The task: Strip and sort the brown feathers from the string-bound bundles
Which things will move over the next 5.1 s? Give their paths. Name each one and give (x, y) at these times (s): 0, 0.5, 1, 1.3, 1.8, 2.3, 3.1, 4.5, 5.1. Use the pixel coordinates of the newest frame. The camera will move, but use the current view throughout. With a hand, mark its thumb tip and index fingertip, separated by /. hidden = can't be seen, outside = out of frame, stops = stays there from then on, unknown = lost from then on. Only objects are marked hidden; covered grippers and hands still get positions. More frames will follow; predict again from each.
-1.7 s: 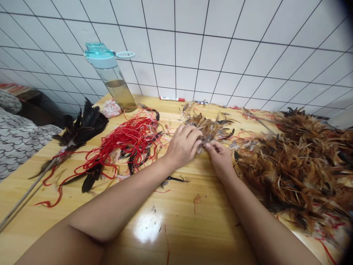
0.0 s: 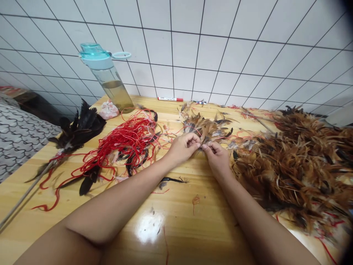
small bunch of brown feathers: (207, 135) (206, 136) (204, 136) (203, 136) (202, 137) (198, 135) (198, 137) (194, 132) (194, 132)
left hand: (200, 145)/(199, 146) (201, 149)/(202, 151) (200, 148)/(195, 148) (201, 148)/(196, 149) (201, 149)/(195, 149) (202, 144)/(196, 145) (204, 150)/(197, 149) (199, 136)/(194, 143) (201, 141)/(198, 145)
right hand: (203, 145)/(205, 150) (205, 146)/(203, 152) (202, 148)/(201, 154) (202, 148)/(202, 154) (201, 148)/(202, 155) (198, 149)/(196, 150) (197, 150)/(198, 154) (198, 148)/(198, 151) (198, 148)/(199, 150)

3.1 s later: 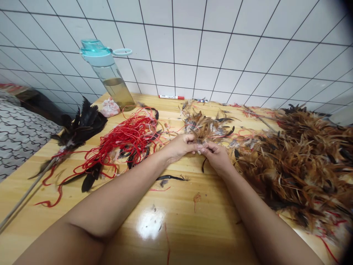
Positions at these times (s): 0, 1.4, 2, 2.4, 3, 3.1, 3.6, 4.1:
small bunch of brown feathers: (200, 135) (196, 130) (195, 130) (196, 129) (200, 134) (200, 133) (199, 134) (198, 136)
left hand: (206, 148)/(198, 147) (201, 134)/(196, 141) (203, 139)/(199, 143) (204, 139)/(200, 144) (206, 148)/(203, 146) stops

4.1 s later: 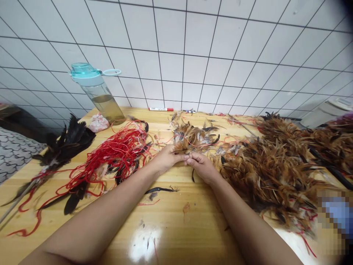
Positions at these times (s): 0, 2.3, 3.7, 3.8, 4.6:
small bunch of brown feathers: (184, 146) hidden (197, 139) stops
left hand: (192, 158)/(190, 155) (211, 114)/(210, 114) (192, 144)/(192, 146) (191, 142)/(192, 145) (192, 146)/(193, 149)

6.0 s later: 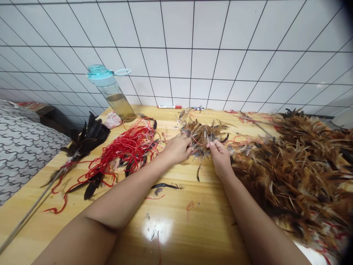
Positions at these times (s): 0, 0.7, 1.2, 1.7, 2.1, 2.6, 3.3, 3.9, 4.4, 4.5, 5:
small bunch of brown feathers: hidden (209, 135) (208, 137) (203, 138) (202, 136) (206, 138) (202, 138) (201, 137) stops
left hand: (193, 147)/(190, 148) (187, 144)/(188, 144) (196, 138)/(189, 142) (202, 143)/(194, 145) (202, 144)/(194, 146) (204, 149)/(199, 146) (203, 147)/(195, 146) (200, 149)/(198, 148) (199, 149)/(199, 148) (199, 149)/(200, 148) (204, 149)/(199, 150)

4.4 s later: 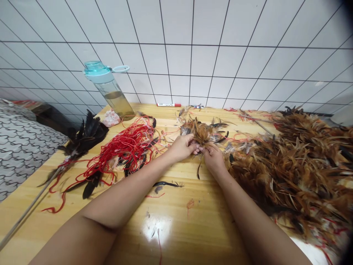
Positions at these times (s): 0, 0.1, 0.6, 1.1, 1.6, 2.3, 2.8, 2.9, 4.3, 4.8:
small bunch of brown feathers: (201, 135) (202, 135) (199, 135) (197, 135) (195, 133) (195, 132) (197, 134) (197, 135) (197, 135) (204, 134)
right hand: (201, 146)/(200, 152) (202, 147)/(199, 151) (200, 148)/(201, 156) (198, 148)/(197, 155) (197, 149)/(195, 152) (199, 145)/(196, 145) (198, 149)/(197, 153) stops

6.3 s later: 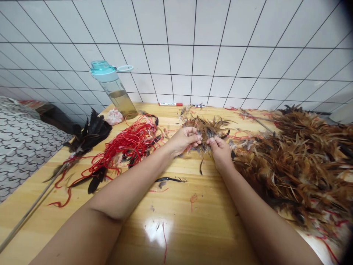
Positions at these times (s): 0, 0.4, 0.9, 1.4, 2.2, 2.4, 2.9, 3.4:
small bunch of brown feathers: (212, 131) (209, 131) (205, 132) (207, 130) (207, 132) (207, 132) (206, 133) (203, 132)
right hand: (209, 138)/(208, 144) (207, 140)/(205, 145) (204, 142)/(203, 147) (206, 141)/(205, 146) (206, 141)/(203, 145) (207, 141)/(205, 146) (204, 142)/(207, 149) (203, 143)/(203, 148)

